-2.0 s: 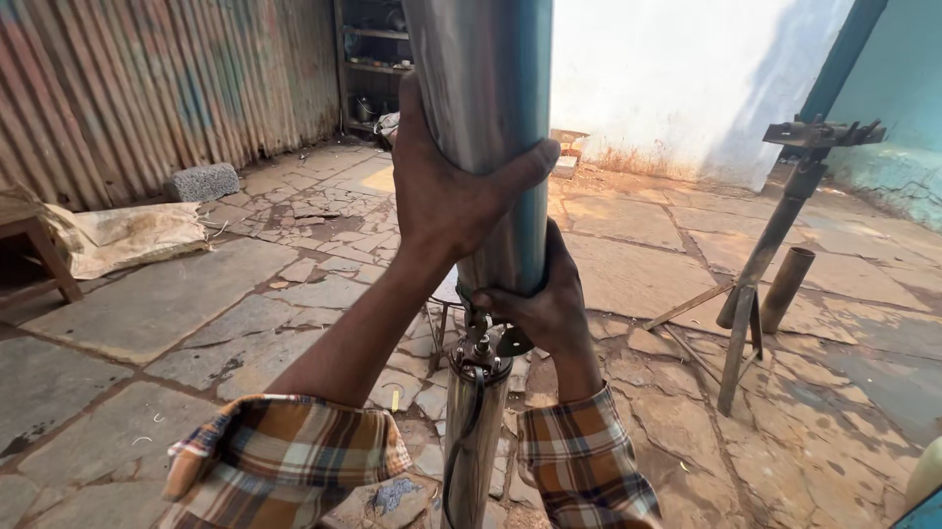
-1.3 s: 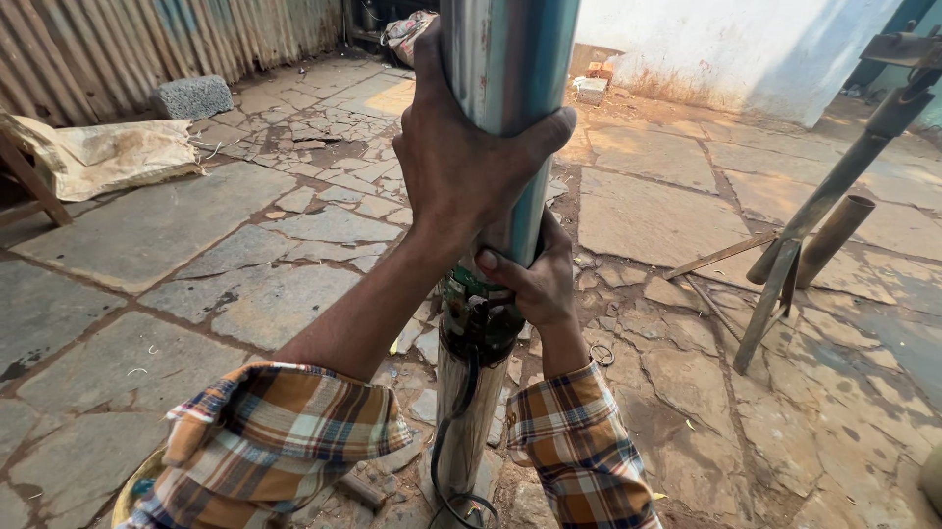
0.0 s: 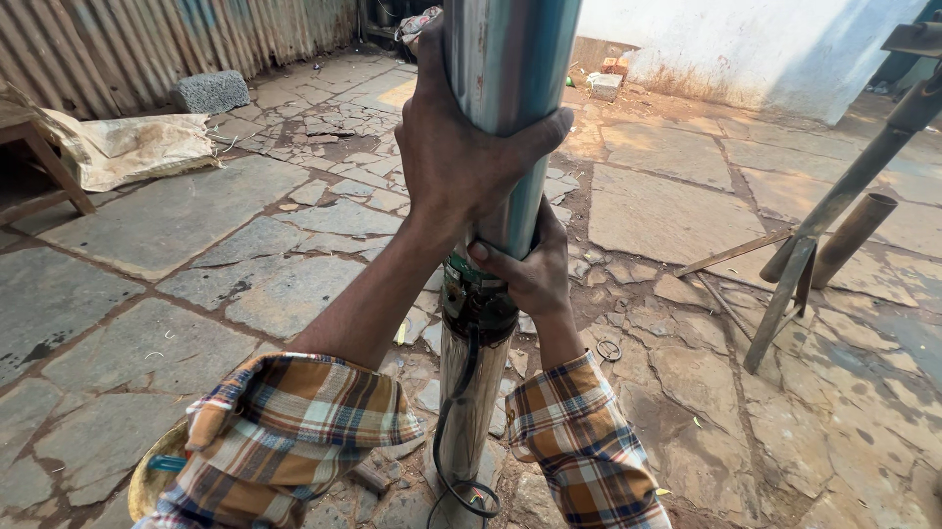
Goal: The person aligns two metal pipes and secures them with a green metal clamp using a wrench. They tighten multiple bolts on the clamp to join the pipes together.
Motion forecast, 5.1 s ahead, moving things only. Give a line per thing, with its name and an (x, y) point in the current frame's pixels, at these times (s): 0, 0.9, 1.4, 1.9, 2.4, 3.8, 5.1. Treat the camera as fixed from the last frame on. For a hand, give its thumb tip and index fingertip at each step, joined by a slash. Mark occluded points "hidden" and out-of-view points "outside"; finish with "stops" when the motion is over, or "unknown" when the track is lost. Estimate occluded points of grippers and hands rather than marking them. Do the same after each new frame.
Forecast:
steel pipe with green clamp end: (505, 125) (502, 174) (488, 260) (500, 281) (492, 282) (495, 240) (501, 245)
left hand: (559, 125)/(458, 28) (525, 185)/(468, 123) unknown
right hand: (472, 253)/(505, 188) (480, 262)/(507, 206) (462, 297)/(483, 260) (483, 274)/(488, 282) (478, 278)/(485, 289) (493, 286)/(492, 277) (500, 294)/(498, 267)

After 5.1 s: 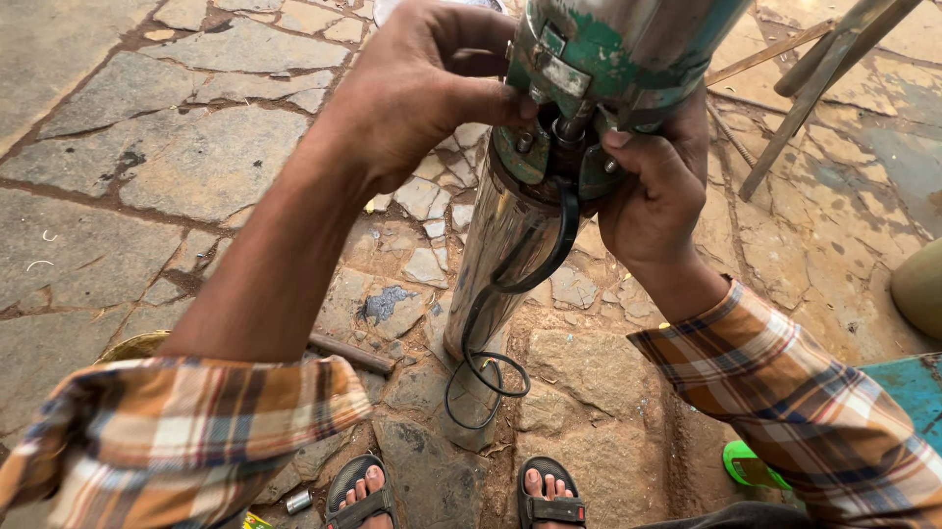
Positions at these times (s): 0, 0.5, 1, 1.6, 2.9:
steel pipe with green clamp end: (618, 44) (615, 44) (616, 34) (604, 18) (644, 30)
left hand: (524, 99)/(539, 59) (555, 196)/(544, 107) (579, 195)/(574, 128) (475, 101)/(492, 67) (384, 28)/(447, 48)
right hand: (625, 138)/(624, 86) (614, 125)/(610, 101) (588, 142)/(593, 129) (639, 165)/(611, 116) (645, 163)/(631, 137)

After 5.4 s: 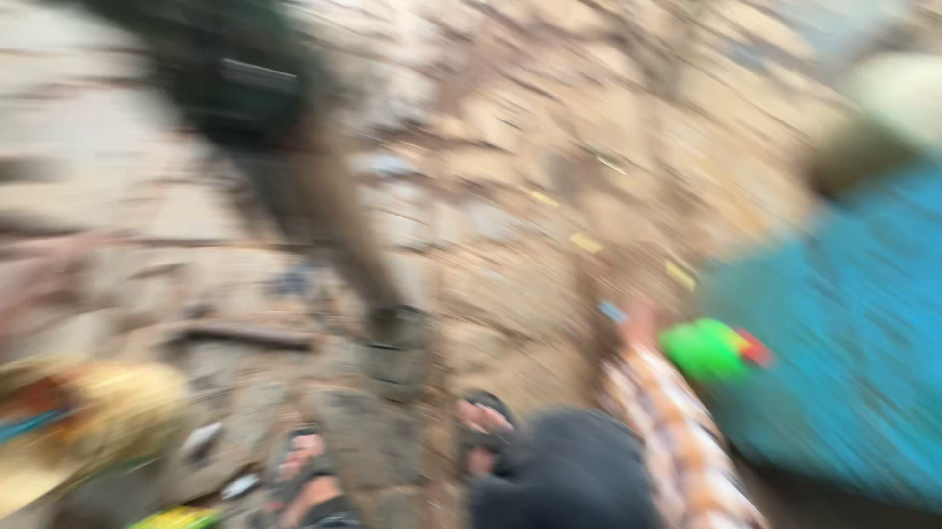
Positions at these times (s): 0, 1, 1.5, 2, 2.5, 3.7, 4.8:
small metal nut: hidden hidden hidden (276, 30) (254, 35) (292, 43) (277, 44)
left hand: (161, 261)/(94, 181) (180, 242)/(181, 223) (282, 273)/(274, 239) outside outside outside outside
right hand: (618, 316)/(632, 292) (626, 308)/(630, 295) (303, 263)/(291, 225) (325, 41)/(296, 8) (294, 59)/(277, 18) (314, 75)/(320, 43) (302, 75)/(323, 58)

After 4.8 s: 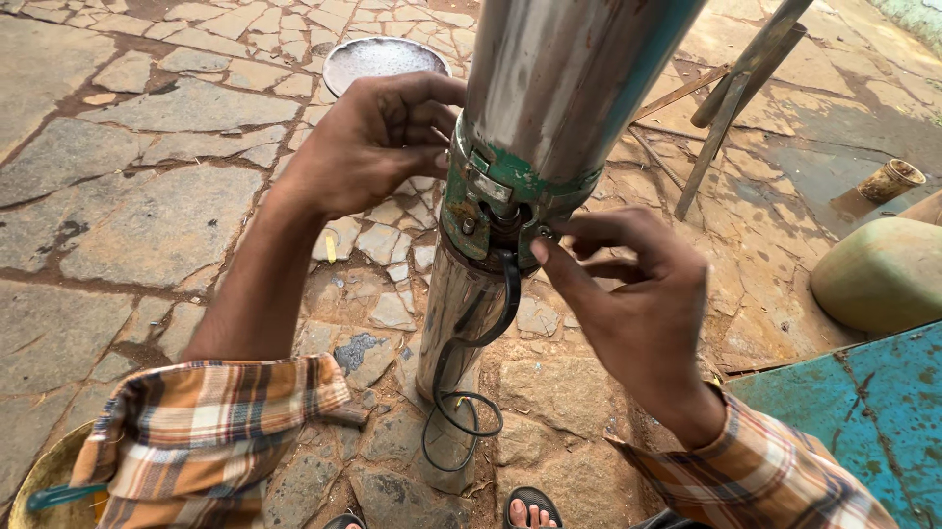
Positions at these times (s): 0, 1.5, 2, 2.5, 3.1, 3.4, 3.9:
steel pipe with green clamp end: (559, 96) (559, 96) (559, 96) (559, 96) (559, 96) outside outside
silver combination wrench: hidden hidden hidden hidden (306, 491) (655, 285) (526, 321)
small metal nut: (543, 232) hidden hidden hidden hidden (521, 239) (521, 239)
left hand: (445, 159)/(477, 108) (500, 158)/(503, 81) (395, 130)/(382, 96) (130, 416)/(112, 417) (390, 380)/(408, 355) (634, 110)/outside (569, 139)/outside

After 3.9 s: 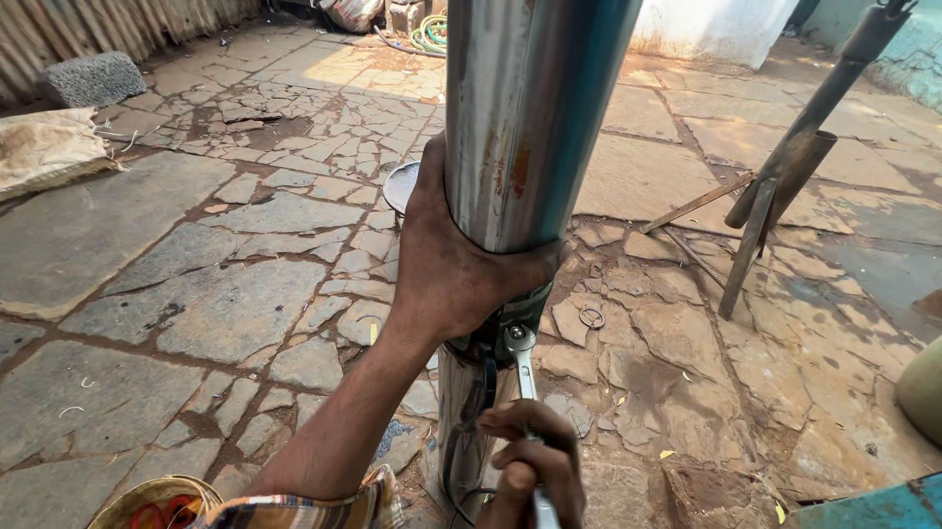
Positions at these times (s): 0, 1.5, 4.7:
steel pipe with green clamp end: (527, 132) (534, 167) (535, 181)
silver combination wrench: (530, 411) (547, 395) (612, 415)
left hand: (553, 251)/(477, 149) (569, 238)/(467, 139) (578, 252)/(472, 147)
right hand: (605, 457)/(571, 443) outside (777, 526)/outside

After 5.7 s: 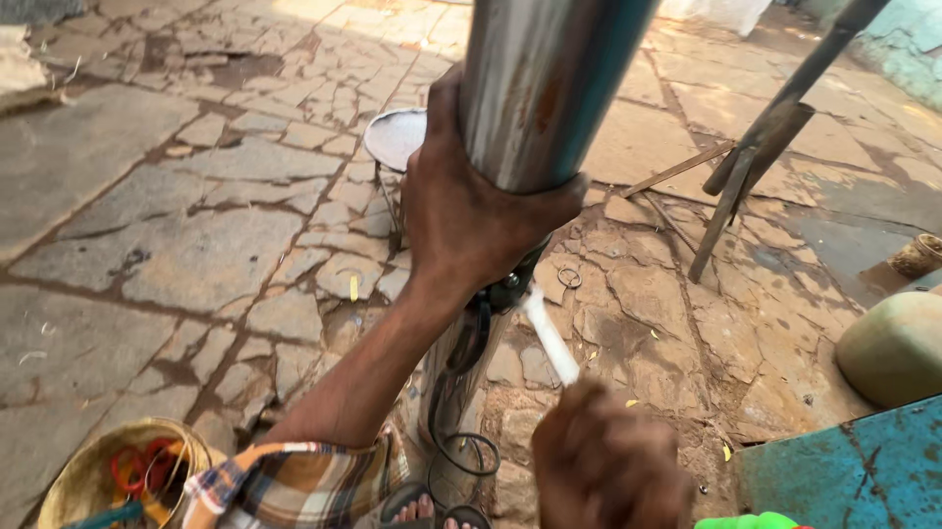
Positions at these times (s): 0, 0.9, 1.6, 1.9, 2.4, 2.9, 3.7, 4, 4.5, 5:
steel pipe with green clamp end: (542, 103) (534, 110) (509, 95) (471, 99) (519, 90) (520, 108) (519, 127) stops
steel pipe with black cable: (453, 382) (450, 372) (439, 362) (431, 375) (441, 378) (456, 369) (462, 414) (469, 373) (467, 380) (470, 327)
silver combination wrench: (562, 360) (666, 397) (614, 363) (601, 361) (607, 329) (541, 333) (584, 290) (595, 308) (606, 299) (587, 271)
left hand: (569, 179)/(467, 73) (554, 208)/(522, 70) (551, 149)/(451, 30) (540, 164)/(407, 34) (570, 169)/(450, 55) (553, 193)/(460, 83) (531, 313)/(424, 209) (524, 294)/(439, 222) (518, 299)/(433, 224) (522, 297)/(430, 225)
right hand: (659, 450)/(597, 482) (816, 467)/(713, 480) (703, 341)/(670, 342) (702, 340)/(677, 328) (688, 362)/(676, 357) (577, 424)/(548, 412) (756, 322)/(682, 332) (733, 316)/(682, 378) (749, 303)/(705, 347) (700, 236)/(684, 279)

